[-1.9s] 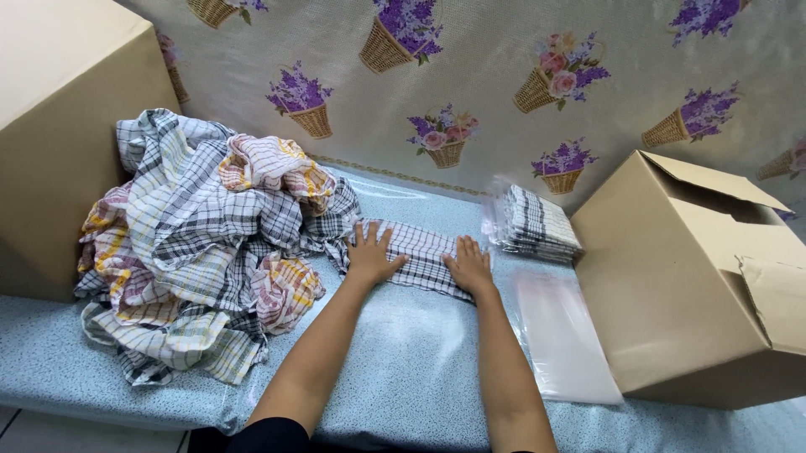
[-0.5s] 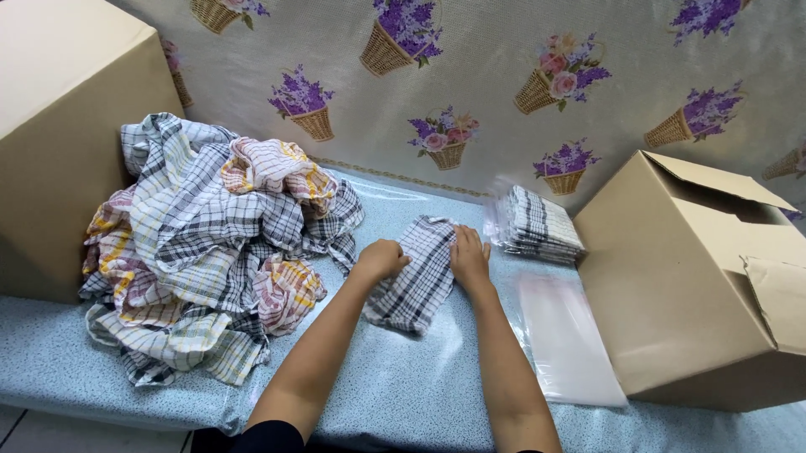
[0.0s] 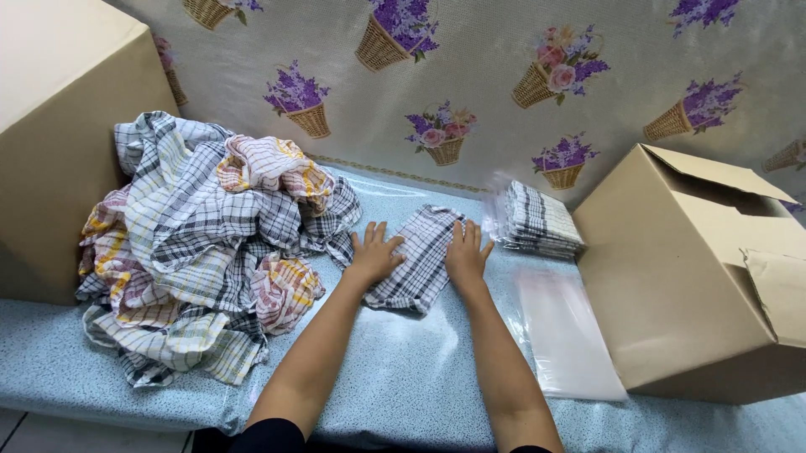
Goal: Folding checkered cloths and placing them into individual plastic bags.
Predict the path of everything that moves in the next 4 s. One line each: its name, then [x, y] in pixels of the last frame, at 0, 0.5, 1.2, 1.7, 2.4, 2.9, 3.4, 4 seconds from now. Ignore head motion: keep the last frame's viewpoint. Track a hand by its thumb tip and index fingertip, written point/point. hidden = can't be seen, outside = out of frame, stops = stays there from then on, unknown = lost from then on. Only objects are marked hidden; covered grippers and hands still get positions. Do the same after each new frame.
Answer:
black and white checkered cloth: [417, 259] [418, 250] [398, 241] [406, 257] [409, 242] stops
left hand: [404, 256]/[402, 241] [412, 256]/[404, 238] [397, 245]/[377, 229] [417, 248]/[419, 252] [392, 265]/[397, 253] [383, 259]/[386, 245] [380, 252]/[381, 246] [377, 255]/[378, 247]
right hand: [451, 245]/[458, 224] [427, 255]/[433, 237] [420, 296]/[420, 287] [437, 300]/[435, 291] [431, 254]/[432, 252] [432, 262]/[437, 251] [436, 259]/[439, 255] [435, 264]/[439, 259]

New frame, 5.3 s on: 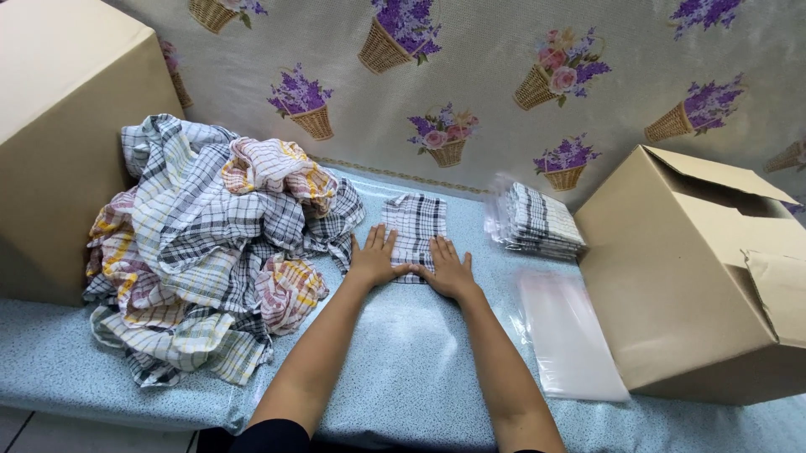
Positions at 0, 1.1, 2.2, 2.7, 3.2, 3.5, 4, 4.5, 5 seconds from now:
black and white checkered cloth: [413, 240] [417, 275] [417, 271] [418, 278] [417, 286] [417, 280] [418, 258] stops
left hand: [415, 264]/[394, 232] [388, 232]/[389, 227] [389, 228]/[393, 226] [404, 235]/[408, 233] [391, 248]/[393, 251] [388, 247]/[393, 253] [395, 242]/[395, 233] [394, 260]/[395, 247] [388, 259]/[388, 247]
right hand: [411, 262]/[431, 242] [436, 246]/[438, 245] [441, 245]/[448, 228] [443, 246]/[441, 240] [441, 270]/[440, 265] [447, 275]/[441, 264] [446, 262]/[443, 254] [449, 268]/[444, 259] [454, 274]/[446, 267]

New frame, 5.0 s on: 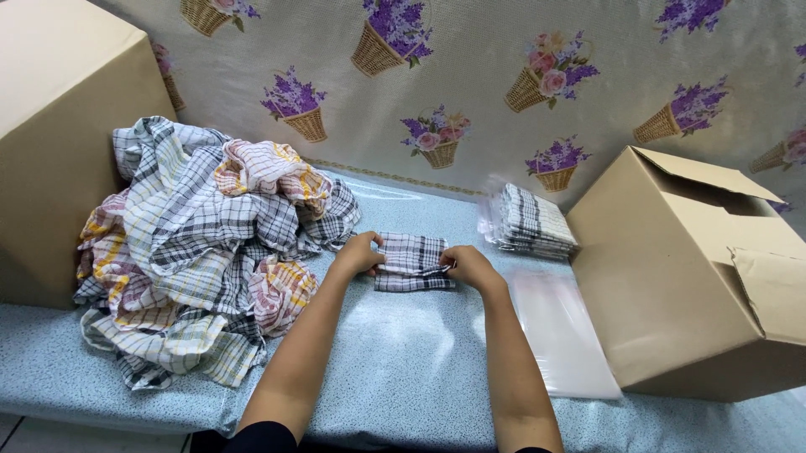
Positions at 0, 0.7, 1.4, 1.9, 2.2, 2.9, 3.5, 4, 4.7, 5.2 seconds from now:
left hand: [382, 260]/[382, 248] [383, 260]/[381, 250] [379, 246]/[372, 237] [378, 244]/[377, 234] [381, 239]/[381, 225] [409, 264]/[407, 242] [418, 266]/[422, 253] [423, 276]/[426, 260] [427, 264]/[425, 260] [429, 272]/[419, 247]
right hand: [448, 275]/[441, 267] [445, 279]/[442, 272] [457, 265]/[445, 258] [440, 267]/[438, 264] [442, 275]/[439, 271] [394, 253]/[410, 240] [434, 263]/[429, 259] [438, 276]/[435, 271] [440, 280]/[435, 277] [417, 229]/[423, 214]

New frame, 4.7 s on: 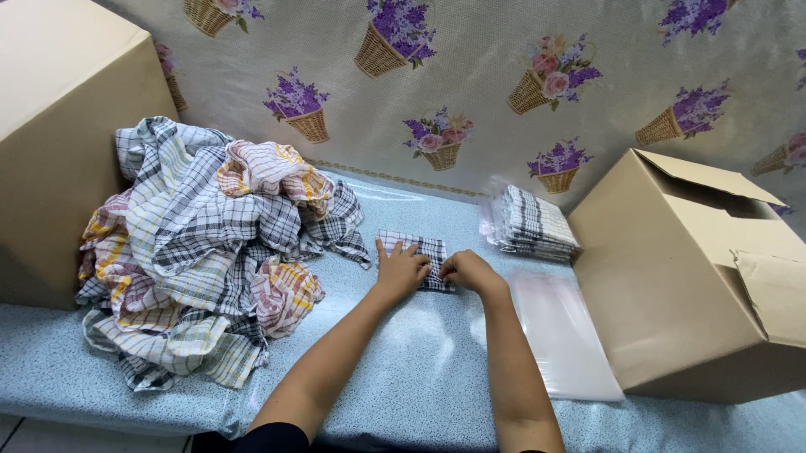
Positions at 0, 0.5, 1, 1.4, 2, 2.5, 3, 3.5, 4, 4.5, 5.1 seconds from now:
left hand: [430, 267]/[429, 262] [432, 274]/[422, 249] [402, 257]/[396, 238] [400, 257]/[389, 238] [387, 280]/[384, 272] [388, 277]/[387, 271] [393, 243]/[391, 239] [390, 266]/[387, 262] [390, 272]/[387, 267] [401, 256]/[396, 239] [437, 284]/[439, 268]
right hand: [444, 282]/[438, 280] [421, 232]/[427, 216] [408, 251]/[420, 238] [426, 250]/[439, 239] [446, 287]/[442, 277] [448, 281]/[444, 277] [454, 248]/[450, 242] [450, 269]/[446, 267] [450, 276]/[445, 271] [458, 252]/[448, 251] [450, 278]/[446, 277]

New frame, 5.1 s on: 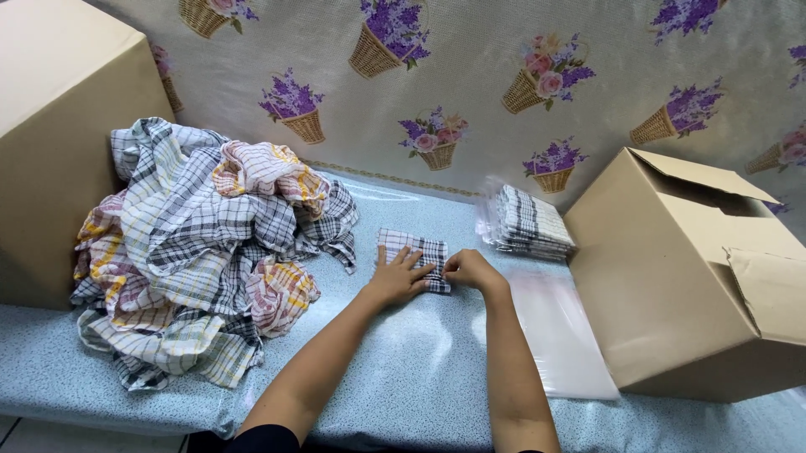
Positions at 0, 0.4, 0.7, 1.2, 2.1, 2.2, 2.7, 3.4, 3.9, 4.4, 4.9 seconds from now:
left hand: [431, 282]/[433, 266] [432, 281]/[431, 262] [415, 245]/[412, 221] [408, 257]/[404, 237] [391, 250]/[380, 232] [400, 253]/[405, 235] [425, 270]/[423, 268] [419, 268]/[420, 270] [413, 272]/[418, 271] [418, 272]/[416, 269] [428, 279]/[426, 271]
right hand: [445, 277]/[441, 275] [446, 282]/[447, 274] [446, 227]/[446, 217] [408, 252]/[423, 240] [443, 274]/[436, 270] [439, 270]/[435, 267] [432, 273]/[433, 266] [439, 273]/[435, 270] [438, 277]/[432, 274] [437, 275]/[433, 272] [479, 260]/[493, 268]

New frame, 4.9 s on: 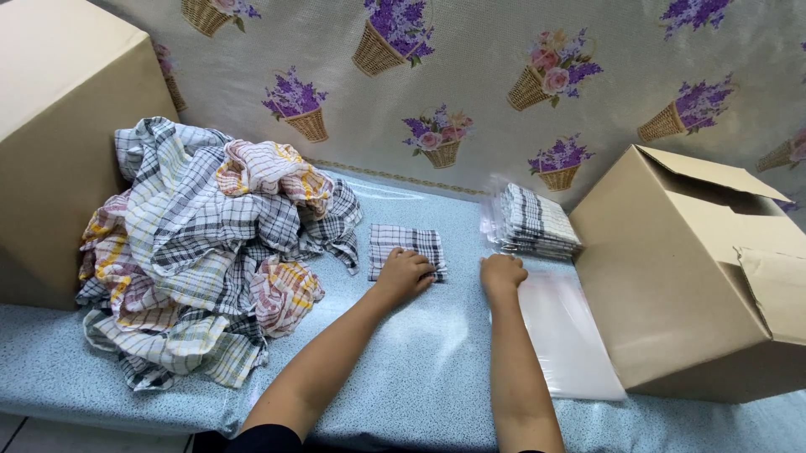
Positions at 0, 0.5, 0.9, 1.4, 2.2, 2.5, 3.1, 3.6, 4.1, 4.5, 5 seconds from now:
black and white checkered cloth: [407, 253] [418, 277] [419, 286] [417, 287] [456, 275] [455, 273] [462, 268] [469, 270] [469, 270] [464, 273] [471, 268]
clear plastic bag: [390, 211] [390, 211] [390, 211] [390, 211] [389, 224] [386, 224] [389, 223] [416, 218] [415, 211] [385, 226] [388, 225]
left hand: [433, 279]/[431, 271] [448, 303]/[448, 297] [415, 241]/[418, 226] [450, 246]/[436, 238] [398, 256]/[404, 253] [385, 252]/[385, 245] [376, 248]/[381, 238] [407, 236]/[391, 218] [413, 233]/[404, 219] [392, 249]/[347, 216] [382, 252]/[384, 246]
right hand: [484, 259]/[498, 267] [448, 246]/[444, 242] [415, 264]/[415, 246] [400, 276]/[401, 259] [437, 255]/[432, 244] [432, 259]/[439, 240] [417, 264]/[432, 242] [434, 236]/[435, 237] [405, 259]/[409, 254] [435, 254]/[452, 239] [429, 259]/[438, 243]

